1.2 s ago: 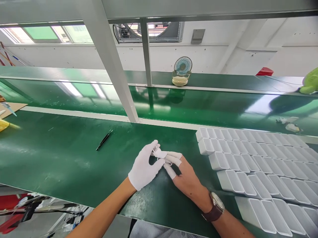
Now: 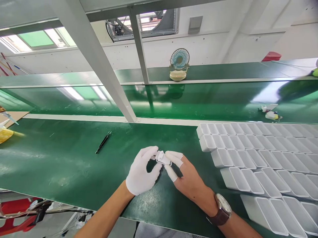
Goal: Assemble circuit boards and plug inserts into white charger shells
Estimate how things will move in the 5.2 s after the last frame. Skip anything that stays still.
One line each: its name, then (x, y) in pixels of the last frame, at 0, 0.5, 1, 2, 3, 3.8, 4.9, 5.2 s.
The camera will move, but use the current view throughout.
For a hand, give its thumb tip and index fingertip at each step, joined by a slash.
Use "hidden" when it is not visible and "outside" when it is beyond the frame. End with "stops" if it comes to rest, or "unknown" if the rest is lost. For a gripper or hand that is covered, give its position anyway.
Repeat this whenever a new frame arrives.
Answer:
white charger shell with plug insert: (163, 159) (155, 160) (150, 161) (155, 158) (157, 162) (162, 179) (171, 101) (173, 102)
circuit board with white plug insert: (271, 114) (271, 114) (271, 114) (271, 114) (271, 114) (271, 114) (271, 114) (210, 109)
left hand: (157, 163)/(157, 149) (163, 164)/(160, 147) (158, 159)/(160, 148) (159, 162)/(156, 163) (159, 158)/(158, 146) (163, 164)/(160, 146) (155, 106)/(150, 105) (168, 115)/(163, 111)
right hand: (170, 166)/(165, 154) (169, 165)/(166, 154) (168, 164)/(168, 152) (170, 173)/(160, 165) (168, 163)/(163, 156) (170, 158)/(165, 152) (159, 182)/(159, 175) (160, 185)/(158, 178)

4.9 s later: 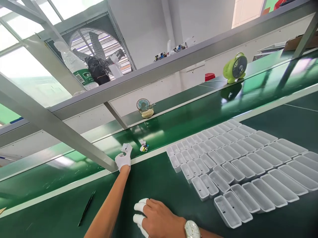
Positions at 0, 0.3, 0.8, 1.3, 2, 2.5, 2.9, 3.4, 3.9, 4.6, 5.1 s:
white charger shell with plug insert: (126, 149) (47, 187) stops
white charger shell: (175, 163) (175, 163) (175, 163) (175, 163) (135, 172) (132, 185) (132, 186) (141, 191) (141, 193) (143, 195) (144, 195)
circuit board with white plug insert: (144, 147) (141, 149) (153, 170) (155, 166) (156, 175) (147, 184) (147, 188) (150, 188) (148, 185) (140, 193) (140, 193)
left hand: (131, 149)/(129, 150) (145, 152)/(140, 150) (154, 174)/(150, 164) (173, 176)/(173, 167) (137, 171)/(137, 171) (133, 185)/(135, 192) (134, 188)/(130, 178) (140, 204)/(136, 178) (142, 203)/(139, 180) (143, 200)/(140, 180) (143, 200)/(142, 181)
right hand: (141, 230)/(142, 221) (142, 234)/(140, 224) (140, 237)/(137, 231) outside/(126, 237) (144, 208)/(138, 196) (152, 190)/(151, 185) (153, 191)/(151, 174) (156, 194)/(151, 178) (154, 191)/(150, 175) (151, 198)/(142, 184) (152, 199)/(140, 185)

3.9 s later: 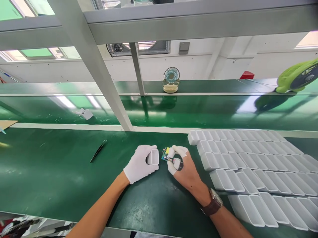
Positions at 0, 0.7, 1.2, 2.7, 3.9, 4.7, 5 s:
circuit board with white plug insert: (168, 155) (163, 159) stops
right hand: (173, 162)/(173, 147) (170, 168)/(167, 153) stops

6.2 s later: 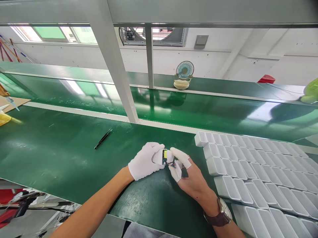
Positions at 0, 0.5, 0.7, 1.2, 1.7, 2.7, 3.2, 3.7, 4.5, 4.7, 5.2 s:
white charger shell: (158, 157) (158, 157) (159, 157) (159, 159) (167, 157) (165, 160) (166, 159) (166, 160) (166, 161) stops
circuit board with white plug insert: (167, 157) (167, 157) (167, 157) (169, 158) (162, 154) (160, 151) stops
left hand: (161, 165)/(163, 147) (161, 165)/(163, 147) (162, 164)/(163, 147) (163, 164)/(164, 147) (167, 162)/(168, 152) (164, 156)/(162, 141) (165, 156)/(163, 142) (165, 156)/(163, 141) (160, 159)/(157, 139) (153, 167)/(163, 160) (153, 169)/(161, 164)
right hand: (175, 167)/(173, 151) (175, 167)/(173, 151) (175, 167)/(173, 151) (172, 167)/(171, 150) (169, 166)/(175, 149) (169, 168)/(163, 165) (168, 171)/(162, 165) (169, 166)/(163, 159) (170, 166)/(170, 160) (173, 170)/(174, 178) (176, 173)/(173, 183)

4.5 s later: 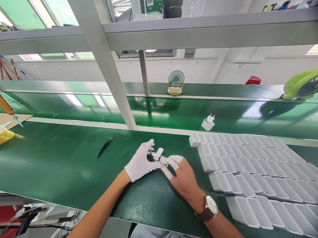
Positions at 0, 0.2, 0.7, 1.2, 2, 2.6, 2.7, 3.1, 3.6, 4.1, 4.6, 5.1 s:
white charger shell: (163, 162) (163, 162) (162, 164) (163, 163) (161, 163) (166, 165) (168, 167) (170, 167) (167, 164) stops
circuit board with white plug insert: (158, 155) (158, 154) (159, 154) (160, 154) (160, 150) (160, 152) (161, 152) (166, 152) (169, 149) (165, 155) (164, 154) (162, 154)
left hand: (157, 161)/(154, 143) (151, 168)/(160, 161) (152, 170)/(159, 166) (154, 171)/(158, 172) (160, 171)/(163, 163) (167, 168)/(161, 150) (172, 172)/(169, 152) (173, 174)/(168, 151) (172, 180)/(167, 151) (165, 161)/(159, 143) (163, 159)/(161, 149) (162, 160)/(160, 149)
right hand: (167, 166)/(166, 161) (170, 169)/(171, 177) (172, 172)/(170, 182) (172, 171)/(168, 181) (168, 163)/(164, 156) (173, 159)/(165, 162) (173, 160)/(165, 165) (175, 159)/(165, 160) (173, 164)/(169, 156) (173, 169)/(171, 156) (172, 167)/(169, 155) (170, 168)/(172, 156)

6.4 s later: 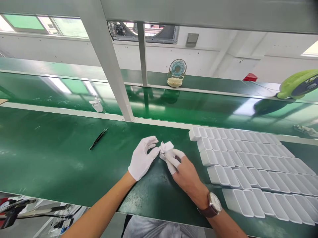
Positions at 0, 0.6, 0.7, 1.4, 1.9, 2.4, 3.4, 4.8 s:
white charger shell: (164, 156) (166, 157) (166, 157) (170, 157) (171, 159) (171, 158) (167, 158) (150, 162)
left hand: (160, 149)/(156, 138) (159, 148)/(161, 146) (159, 148)/(161, 146) (172, 165)/(167, 145) (171, 165)/(169, 143) (171, 164)/(168, 142) (164, 156)/(163, 140) (150, 163)/(143, 155)
right hand: (170, 161)/(164, 152) (169, 162)/(168, 152) (169, 162)/(167, 152) (174, 154)/(167, 151) (173, 155)/(167, 153) (172, 156)/(166, 155) (169, 164)/(165, 154) (150, 160)/(147, 154)

